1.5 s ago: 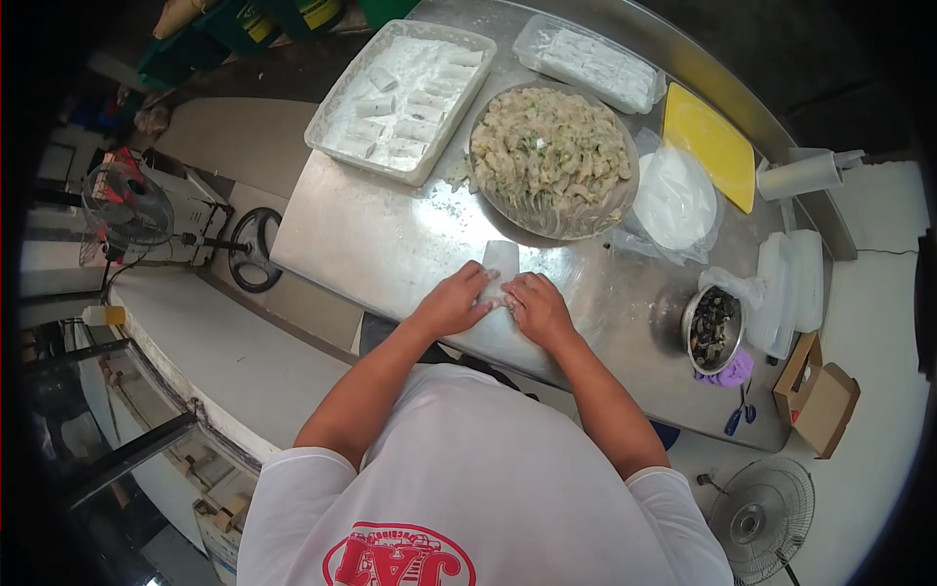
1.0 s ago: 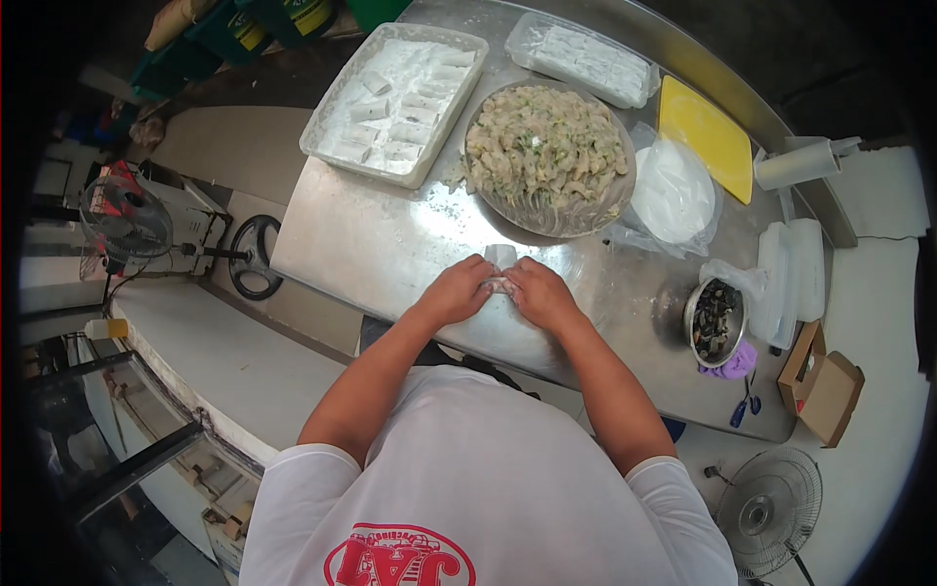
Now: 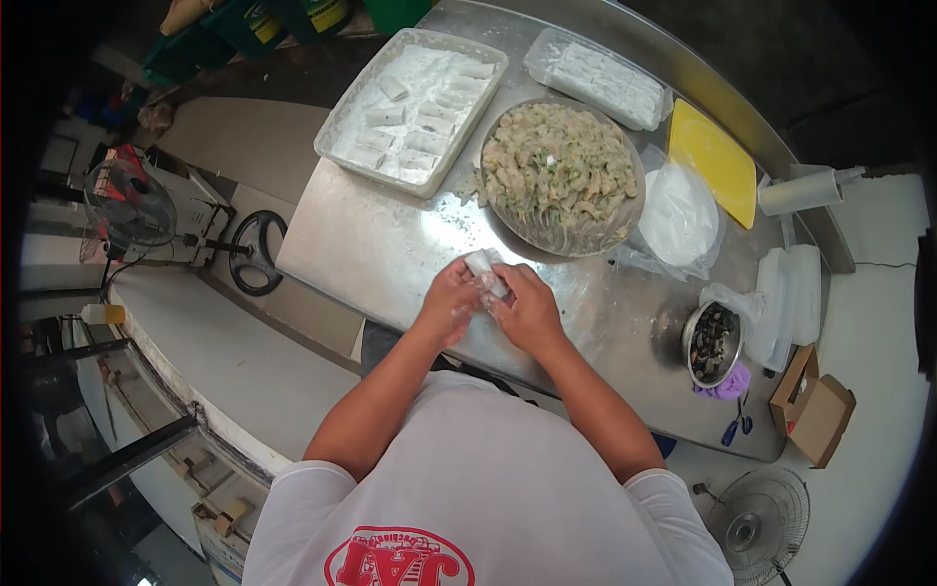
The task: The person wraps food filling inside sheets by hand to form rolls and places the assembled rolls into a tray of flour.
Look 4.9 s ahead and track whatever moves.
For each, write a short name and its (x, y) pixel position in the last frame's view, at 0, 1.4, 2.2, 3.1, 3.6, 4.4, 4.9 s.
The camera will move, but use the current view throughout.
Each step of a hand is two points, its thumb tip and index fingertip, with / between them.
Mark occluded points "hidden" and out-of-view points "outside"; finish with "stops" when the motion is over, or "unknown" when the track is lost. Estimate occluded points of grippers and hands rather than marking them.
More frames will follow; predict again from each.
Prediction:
white wrapped roll: (488, 274) (375, 81) hidden hidden hidden hidden hidden
flour-dusted roll: (392, 88) (392, 88) hidden (419, 134) hidden hidden hidden
flour-dusted roll: (385, 117) (385, 117) (385, 117) (397, 105) (404, 98) (408, 108) (408, 108)
flour-dusted roll: (375, 141) (375, 141) (375, 141) (375, 141) (375, 141) (382, 132) (387, 126)
left hand: (488, 277)/(489, 255) (388, 92)/(388, 66) (423, 92)/(439, 75) (411, 115)/(418, 106) (397, 95)/(419, 76) (376, 152)/(392, 119) (383, 141)/(393, 122)
right hand: (487, 300)/(492, 271) (535, 313)/(535, 303) (538, 317)/(538, 306) (533, 321)/(533, 311) (535, 318)/(535, 308) (536, 323)/(537, 312) (528, 321)/(530, 308)

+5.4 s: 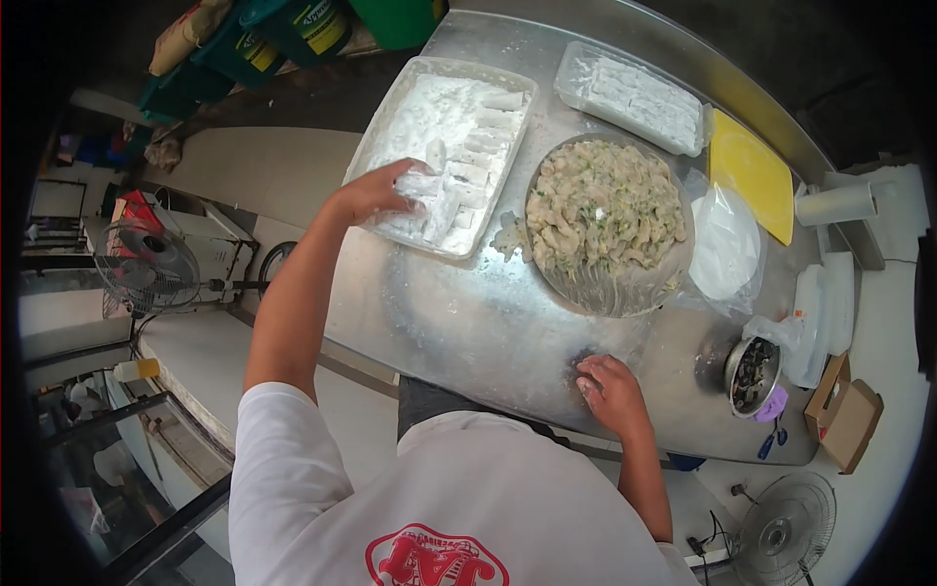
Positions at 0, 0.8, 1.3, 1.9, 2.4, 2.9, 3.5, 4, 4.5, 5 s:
flour-dusted roll: (435, 155) (435, 155) (435, 155) (434, 158) (486, 158) hidden hidden hidden hidden hidden
left hand: (416, 209)/(429, 176) (439, 238)/(428, 189) (396, 185)/(391, 164) (437, 213)/(421, 168) (466, 165)/(487, 132) (450, 155)/(461, 131) (455, 145)/(462, 121) (459, 132)/(464, 108) (427, 155)/(433, 138) (491, 99)/(495, 88)
right hand: (582, 383)/(583, 369) (593, 385)/(593, 372) (591, 384)/(591, 371) (590, 377)/(589, 364) (585, 378)/(585, 365) (593, 381)/(593, 368) (590, 361)/(590, 347) (596, 373)/(596, 361) (591, 374)/(592, 363) (600, 376)/(601, 363)

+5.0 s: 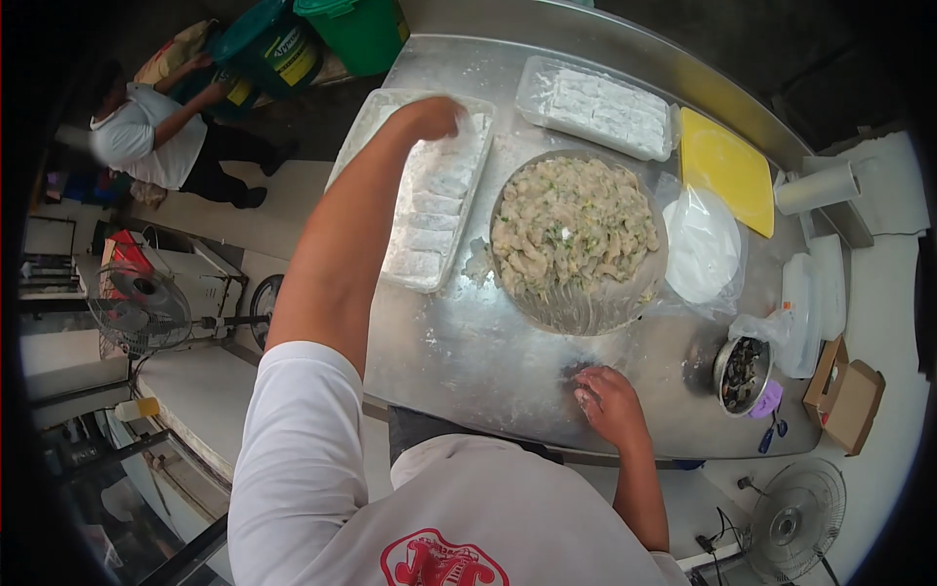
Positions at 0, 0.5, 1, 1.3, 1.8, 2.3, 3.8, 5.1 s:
round translucent wrapper sheet: hidden hidden hidden hidden hidden (729, 281) (653, 359) (557, 364)
clear plastic wrapper bag: (700, 249) (700, 249) (700, 249) (700, 249) (709, 258) (745, 264) (703, 260) (703, 260)
left hand: (451, 127)/(455, 114) (407, 130)/(416, 116) (406, 174)/(417, 145) (677, 227)/(664, 220) (700, 292)/(717, 258) (728, 273)/(737, 271) (675, 335)/(689, 321) (522, 397)/(520, 386)
right hand: (580, 394)/(580, 381) (599, 400)/(598, 388) (652, 434)/(653, 425) (692, 454)/(695, 444) (675, 472)/(678, 463) (698, 421)/(701, 410) (669, 404)/(665, 394) (574, 403)/(582, 384)

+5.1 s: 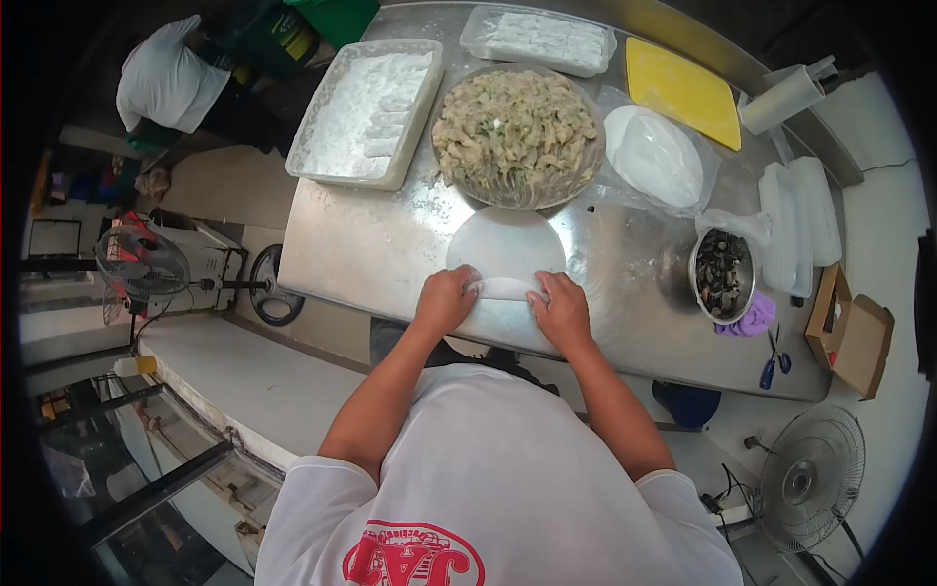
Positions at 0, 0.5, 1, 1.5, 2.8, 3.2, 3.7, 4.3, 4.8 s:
round translucent wrapper sheet: (507, 255) (509, 250) (507, 252) (481, 247) (481, 255) stops
left hand: (473, 290)/(471, 280) (477, 275)/(477, 267) (498, 294)/(501, 279) (478, 288)/(479, 269) (469, 300)/(466, 272) (468, 303)/(466, 283) (471, 301)/(466, 283) (470, 304)/(465, 283) (482, 303)/(469, 279)
right hand: (530, 298)/(536, 277) (525, 289)/(539, 273) (541, 248)/(553, 210) (509, 194)/(524, 172) (483, 296)/(474, 277) (488, 297)/(480, 284) (464, 192)/(467, 151) (505, 200)/(505, 186) (483, 205)/(482, 175)

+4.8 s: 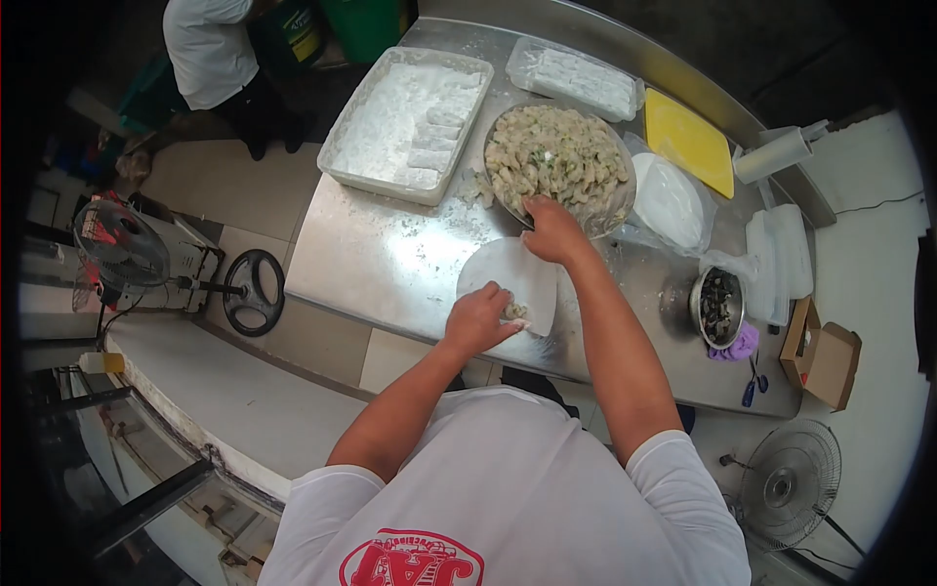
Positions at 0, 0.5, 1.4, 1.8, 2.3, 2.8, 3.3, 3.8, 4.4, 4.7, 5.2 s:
small dark food slice: hidden hidden hidden hidden hidden hidden hidden hidden (731, 308) (643, 297) (517, 306)
left hand: (517, 326)/(505, 302) (520, 327)/(508, 299) (507, 324)/(508, 304) (507, 321)/(508, 305) (501, 321)/(508, 305) (500, 318)/(513, 304) (496, 300)/(503, 284) (492, 302)/(501, 279) (523, 291)/(532, 274) (522, 280)/(530, 260) (504, 326)/(512, 304)
right hand: (526, 232)/(525, 202) (526, 234)/(523, 212) (537, 320)/(526, 303) (540, 318)/(532, 303) (534, 324)/(529, 308) (603, 304)/(601, 292) (704, 317)/(716, 308) (707, 311)/(716, 303) (726, 307)/(731, 302) (648, 298)/(645, 292) (525, 318)/(524, 309)

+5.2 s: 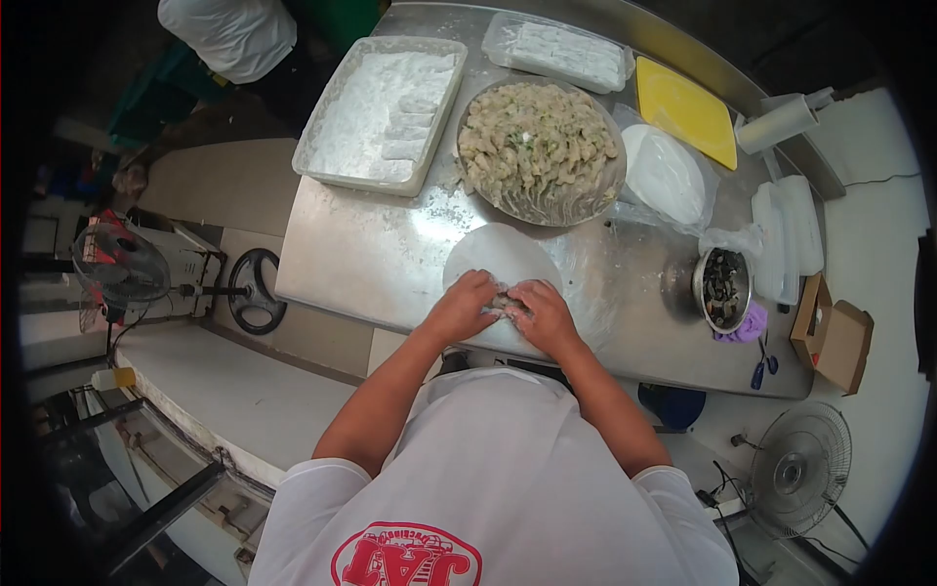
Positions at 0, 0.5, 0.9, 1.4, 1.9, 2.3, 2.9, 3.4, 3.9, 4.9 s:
round translucent wrapper sheet: (501, 270) (504, 270) (493, 274) (488, 278) (522, 272) (529, 274) (501, 275) (498, 276) (497, 283) (495, 266)
left hand: (492, 316)/(499, 294) (465, 296)/(460, 277) (455, 296)/(447, 282) (454, 294)/(448, 266) (499, 302)/(502, 274) (503, 313)/(511, 294) (506, 278)/(506, 261) (495, 279)/(494, 247) (486, 312)/(488, 293) (486, 283)/(487, 266)
right hand: (513, 308)/(511, 299) (538, 283)/(538, 269) (503, 217)/(496, 200) (502, 336)/(488, 330) (517, 311)/(516, 293) (545, 316)/(557, 306) (522, 307)/(525, 302) (514, 315)/(507, 303) (506, 310)/(504, 293) (505, 280)/(500, 265)

